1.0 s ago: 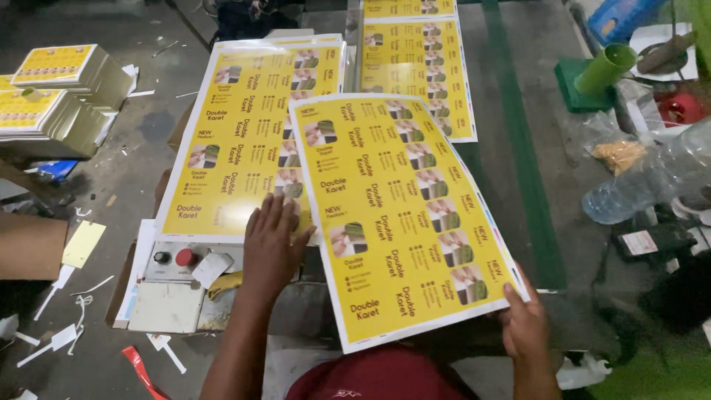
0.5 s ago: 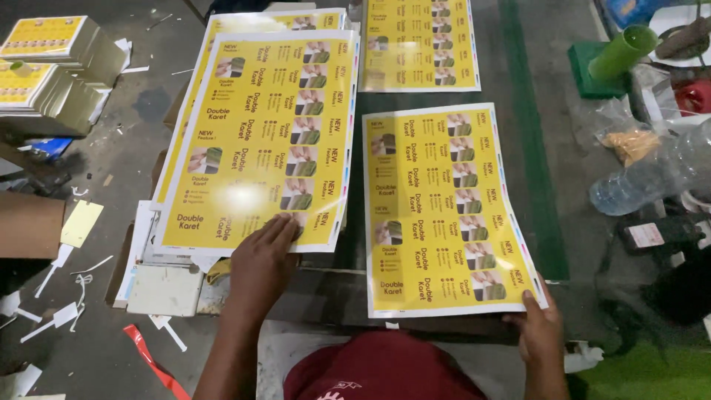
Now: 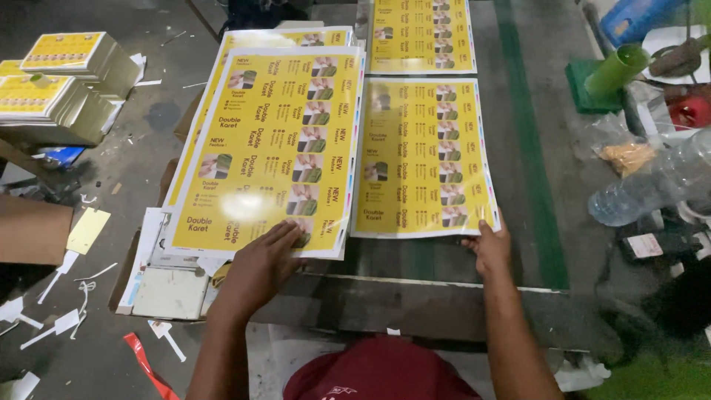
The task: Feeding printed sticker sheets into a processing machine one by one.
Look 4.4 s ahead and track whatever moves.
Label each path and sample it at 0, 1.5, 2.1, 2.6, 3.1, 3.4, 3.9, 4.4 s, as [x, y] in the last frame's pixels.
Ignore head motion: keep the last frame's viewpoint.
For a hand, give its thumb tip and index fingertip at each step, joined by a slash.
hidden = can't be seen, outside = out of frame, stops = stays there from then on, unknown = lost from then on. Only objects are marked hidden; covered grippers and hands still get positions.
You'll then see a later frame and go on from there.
yellow printed sticker sheet: [422, 153] [419, 40] [419, 40] [419, 40] [419, 40] [419, 40] hidden hidden
yellow printed sticker sheet: [276, 147] [447, 204] [423, 163] [424, 78] stops
yellow printed sticker sheet: [283, 39] [270, 145] [270, 152] [305, 179] [377, 206] [433, 207] [420, 186] [412, 43]
yellow printed sticker sheet: hidden [276, 52] [276, 52] [276, 52] [276, 52] [276, 52] [264, 121] [262, 132]
left hand: [297, 264]/[299, 234] [297, 260]/[299, 234] [290, 256]/[298, 238] [361, 271]/[363, 251] [361, 270]/[352, 237] [313, 237]/[290, 202] [300, 236]/[295, 220] [301, 239]/[304, 225]
right hand: [484, 223]/[498, 211] [510, 304]/[505, 298] [469, 232]/[471, 227] [422, 276]/[415, 258] [472, 279]/[466, 266] [517, 301]/[515, 291] [490, 277]/[488, 269] [473, 246]/[480, 237]

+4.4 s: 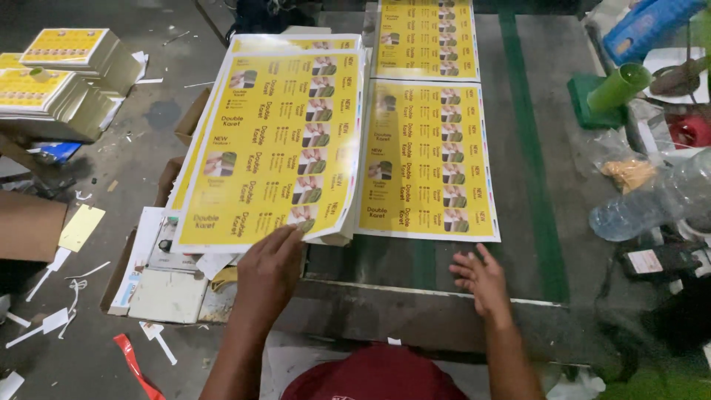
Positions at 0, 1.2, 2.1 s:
yellow printed sticker sheet: [276, 144] [453, 224] [426, 162]
yellow printed sticker sheet: [291, 43] [291, 43] [275, 144]
left hand: [302, 246]/[306, 232] [317, 244]/[288, 203] [299, 243]/[303, 225]
right hand: [471, 256]/[478, 247] [527, 314]/[524, 308] [471, 254]/[476, 246]

